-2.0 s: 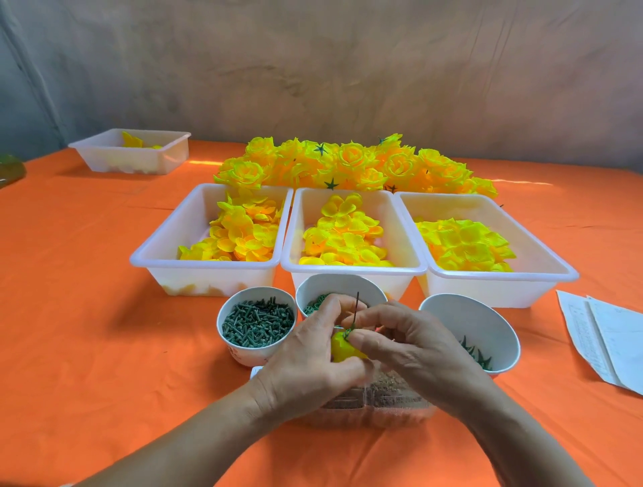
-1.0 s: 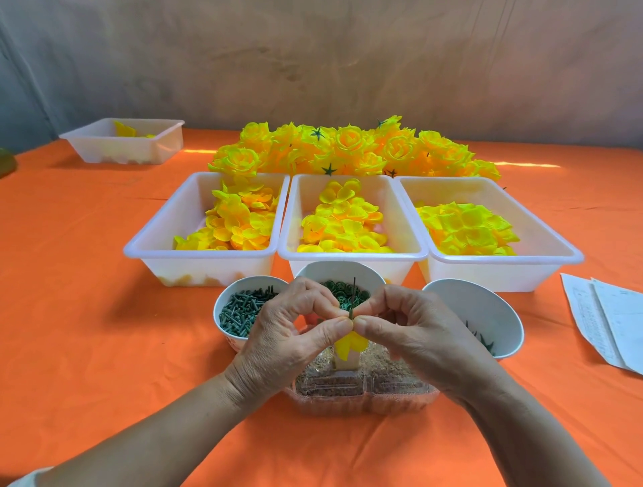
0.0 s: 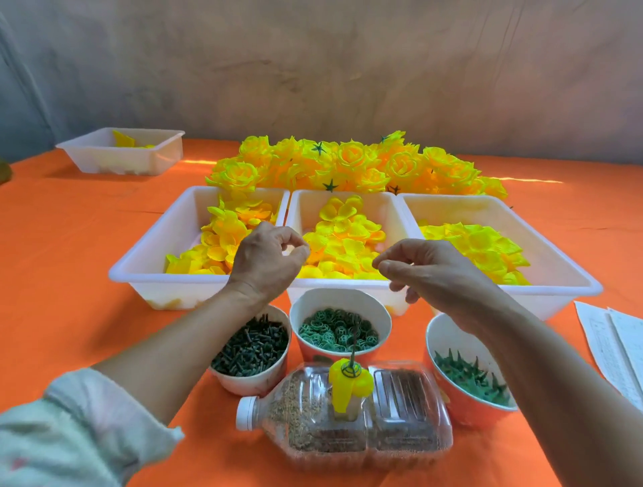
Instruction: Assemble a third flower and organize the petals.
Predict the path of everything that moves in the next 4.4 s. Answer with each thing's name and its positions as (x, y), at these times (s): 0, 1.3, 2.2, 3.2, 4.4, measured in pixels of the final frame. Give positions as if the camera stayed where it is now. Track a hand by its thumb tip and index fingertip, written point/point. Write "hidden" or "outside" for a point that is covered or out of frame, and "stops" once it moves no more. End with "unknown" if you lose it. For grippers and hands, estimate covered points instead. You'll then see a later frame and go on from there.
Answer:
yellow rounded four-lobed petal layer: hidden (332, 226) (343, 223) (331, 223) (359, 253)
left hand: (306, 247)/(306, 250) (293, 250)/(298, 257) (335, 236)/(323, 240) (309, 229)/(313, 245) (325, 241)/(320, 230)
right hand: (378, 266)/(375, 269) (348, 235)/(341, 229) (351, 229)/(357, 202) (339, 236)/(364, 240) (359, 226)/(357, 216)

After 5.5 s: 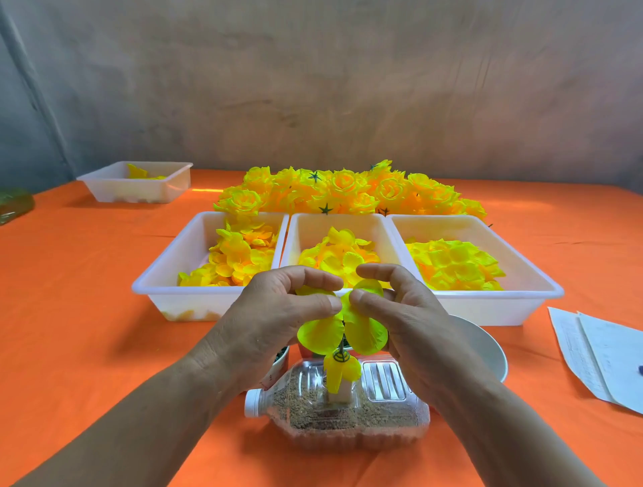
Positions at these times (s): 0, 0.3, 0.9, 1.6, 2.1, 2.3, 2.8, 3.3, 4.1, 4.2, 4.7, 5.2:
yellow rounded four-lobed petal layer: (343, 318) (342, 322) (341, 321) (341, 325) (340, 354) (339, 357) (340, 371) stops
yellow rounded four-lobed petal layer: hidden hidden hidden hidden hidden hidden hidden (344, 267) (335, 242) (331, 236) (329, 225) (354, 217)
left hand: (342, 305)/(350, 285) (339, 318)/(351, 292) (343, 322)/(356, 286) (340, 330)/(356, 296) (333, 349)/(347, 329) (329, 352)/(348, 332) (323, 341)/(337, 318) (317, 273)/(321, 265) (334, 252)/(336, 262) (337, 231)/(341, 251) (323, 225)/(336, 225) (359, 215)/(360, 227)
right hand: (347, 291)/(352, 267) (349, 298)/(354, 272) (349, 299)/(359, 267) (346, 309)/(356, 276) (345, 336)/(351, 304) (347, 341)/(351, 310) (366, 338)/(375, 331) (371, 267)/(372, 273) (355, 247)/(358, 239) (348, 244)/(348, 236) (352, 222)/(355, 208) (345, 218)/(357, 201)

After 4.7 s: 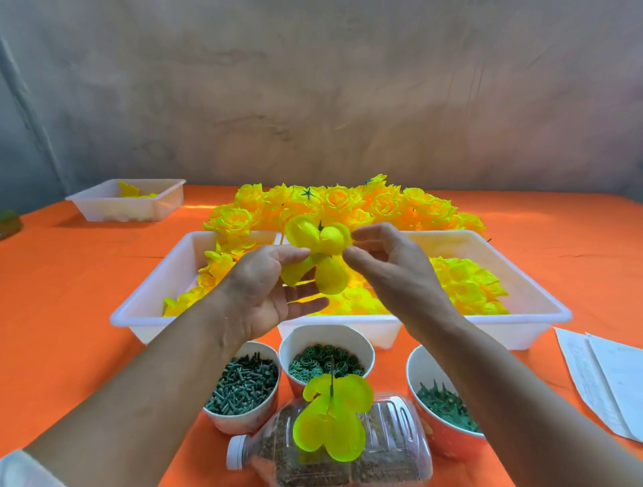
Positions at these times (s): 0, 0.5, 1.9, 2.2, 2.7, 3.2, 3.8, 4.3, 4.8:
yellow rounded four-lobed petal layer: (318, 253) (341, 249) (336, 338) (337, 350) (334, 364) (333, 367) (331, 372) (330, 404) (330, 409)
left hand: (311, 253)/(325, 252) (346, 247)/(349, 259) (334, 329)/(326, 304) (330, 336)/(350, 317) (333, 359)/(341, 348) (329, 368)/(346, 348) (321, 375)/(342, 355) (324, 405)/(343, 388) (315, 409)/(335, 387)
right hand: (342, 250)/(345, 234) (332, 251)/(345, 231) (340, 337)/(348, 302) (342, 343)/(345, 311) (338, 354)/(337, 351) (340, 362)/(340, 356) (333, 368)/(335, 358) (340, 395)/(334, 387) (366, 408)/(354, 402)

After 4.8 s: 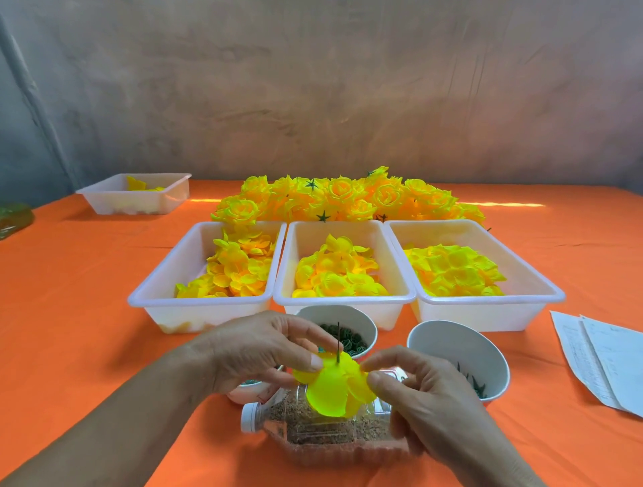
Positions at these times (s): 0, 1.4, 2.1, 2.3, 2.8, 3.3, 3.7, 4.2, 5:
yellow pointed four-lobed petal layer: hidden (453, 261) (447, 201) (419, 219) (351, 233) (351, 245) (335, 268) (340, 271) (338, 321)
left hand: (323, 373)/(341, 354) (336, 286)/(341, 284) (339, 268)/(344, 265) (361, 250)/(357, 257) (350, 246)/(356, 242) (313, 214)/(335, 235) (331, 230)/(338, 238) (330, 273)/(351, 227) (332, 325)/(344, 308)
right hand: (370, 371)/(358, 366) (453, 238)/(452, 234) (457, 194)/(455, 188) (424, 208)/(423, 206) (367, 232)/(377, 234) (359, 270)/(366, 269) (344, 292)/(340, 288) (386, 228)/(380, 234) (340, 318)/(345, 312)

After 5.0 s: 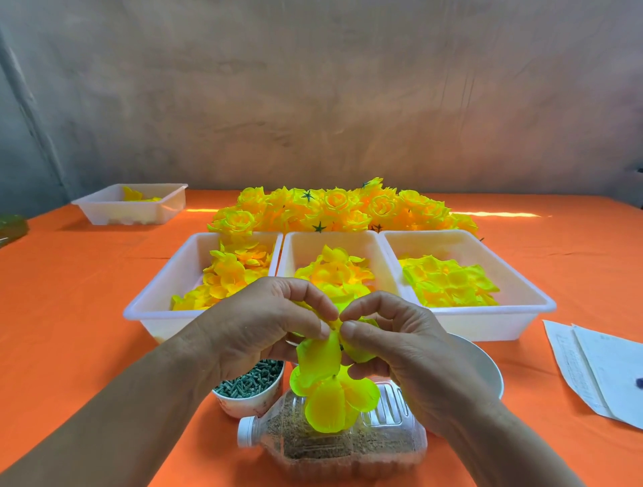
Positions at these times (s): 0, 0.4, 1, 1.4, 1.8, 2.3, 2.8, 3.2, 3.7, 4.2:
yellow pointed four-lobed petal layer: (335, 334) (336, 338) (333, 338) (334, 338) (334, 337) (334, 337) (335, 338) (334, 349) (331, 369) (330, 387)
left hand: (329, 338)/(340, 321) (329, 346)/(343, 322) (330, 348)/(344, 320) (330, 350)/(344, 324) (330, 346)/(350, 320) (332, 351)/(352, 319) (330, 338)/(349, 320) (327, 354)/(347, 337) (327, 366)/(344, 352) (330, 372)/(345, 364)
right hand: (336, 331)/(341, 326) (338, 336)/(341, 332) (338, 341)/(341, 336) (339, 343)/(341, 336) (340, 344)/(344, 341) (340, 348)/(343, 344) (341, 346)/(344, 344) (342, 353)/(342, 353) (344, 384)/(341, 382) (345, 389)/(342, 391)

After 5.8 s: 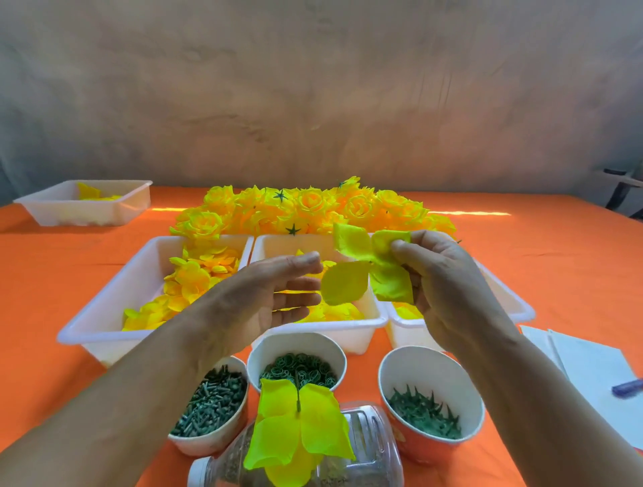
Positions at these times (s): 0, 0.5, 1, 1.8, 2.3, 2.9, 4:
yellow pointed four-lobed petal layer: (370, 264) (315, 265) (290, 283) (301, 351) (301, 375) (299, 386) (299, 423)
left hand: (322, 261)/(328, 272) (266, 209)/(291, 296) (286, 287)/(298, 289) (295, 337)/(293, 309) (299, 352)/(310, 354) (289, 386)/(308, 349) (292, 413)/(310, 397)
right hand: (386, 247)/(380, 245) (335, 261)/(333, 259) (319, 273)/(330, 269) (304, 351)/(317, 313) (300, 374)/(301, 361) (297, 376)/(303, 353) (311, 412)/(306, 398)

